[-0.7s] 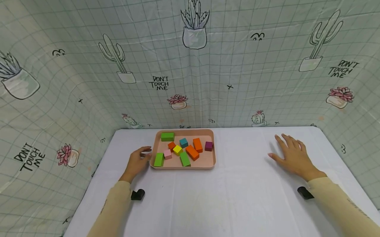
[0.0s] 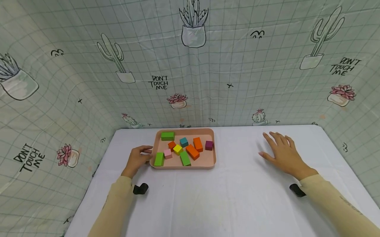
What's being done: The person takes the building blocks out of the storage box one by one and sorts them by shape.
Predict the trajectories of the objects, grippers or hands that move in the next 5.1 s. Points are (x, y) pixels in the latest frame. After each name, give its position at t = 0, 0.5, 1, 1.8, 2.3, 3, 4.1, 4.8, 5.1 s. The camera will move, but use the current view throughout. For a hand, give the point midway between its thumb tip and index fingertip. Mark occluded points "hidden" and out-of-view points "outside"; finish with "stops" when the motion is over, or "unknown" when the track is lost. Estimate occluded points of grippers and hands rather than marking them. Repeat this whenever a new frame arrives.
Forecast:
purple cube: (209, 145) (209, 145) (209, 145) (209, 145) (209, 145) (206, 147) (213, 144) (234, 140) (236, 139)
right hand: (262, 143) (248, 142) (228, 142) (210, 142) (207, 143) (208, 146) (213, 143) (234, 139) (237, 138)

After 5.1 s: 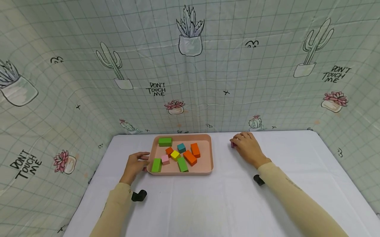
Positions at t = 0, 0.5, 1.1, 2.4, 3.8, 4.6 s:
orange rectangular block: (195, 150) (195, 150) (195, 150) (194, 150) (230, 149) (236, 159)
right hand: (234, 143) (232, 141) (225, 140) (196, 150) (230, 147) (236, 158)

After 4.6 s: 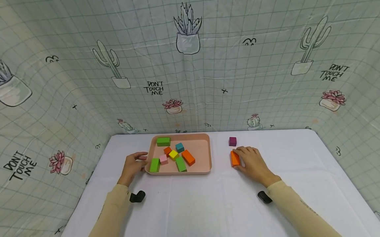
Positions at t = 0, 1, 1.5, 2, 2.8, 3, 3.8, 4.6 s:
orange rectangular block: (188, 157) (188, 157) (188, 157) (188, 157) (188, 158) (188, 158) (199, 153) (235, 148)
right hand: (235, 158) (225, 151) (207, 151) (196, 153) (190, 155) (189, 156) (200, 152) (235, 147)

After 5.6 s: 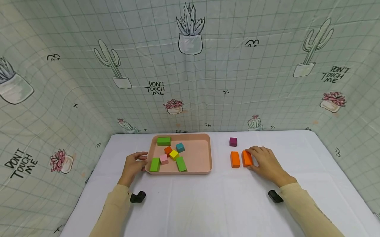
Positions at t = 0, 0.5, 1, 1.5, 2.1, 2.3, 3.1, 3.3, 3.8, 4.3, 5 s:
green rectangular block: (181, 164) (181, 164) (181, 164) (181, 164) (181, 164) (181, 164) (182, 165) (186, 164) (195, 159) (216, 152) (251, 154)
right hand: (247, 158) (246, 158) (228, 153) (204, 156) (189, 161) (186, 161) (183, 162) (187, 162) (197, 158) (219, 150) (253, 152)

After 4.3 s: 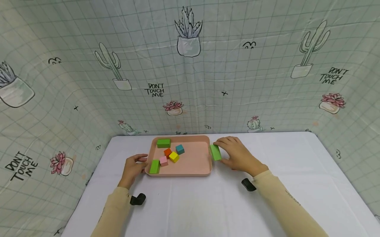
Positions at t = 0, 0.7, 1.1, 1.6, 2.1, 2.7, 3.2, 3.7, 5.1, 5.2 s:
green rectangular block: (216, 153) (250, 155) (260, 157) (258, 161) stops
right hand: (218, 151) (253, 154) (263, 156) (260, 160) (259, 160) (250, 157) (228, 157) (210, 155) (184, 146) (184, 145)

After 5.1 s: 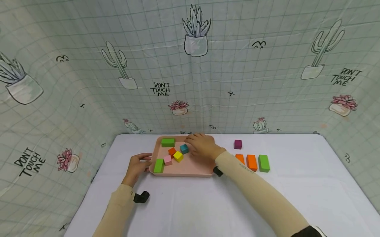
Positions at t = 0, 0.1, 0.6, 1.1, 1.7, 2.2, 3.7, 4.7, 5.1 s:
teal cube: (184, 149) (184, 149) (184, 149) (186, 151) (196, 147) (219, 141) (251, 145) stops
right hand: (188, 146) (188, 145) (185, 148) (187, 151) (196, 147) (219, 142) (250, 145) (234, 142) (214, 147)

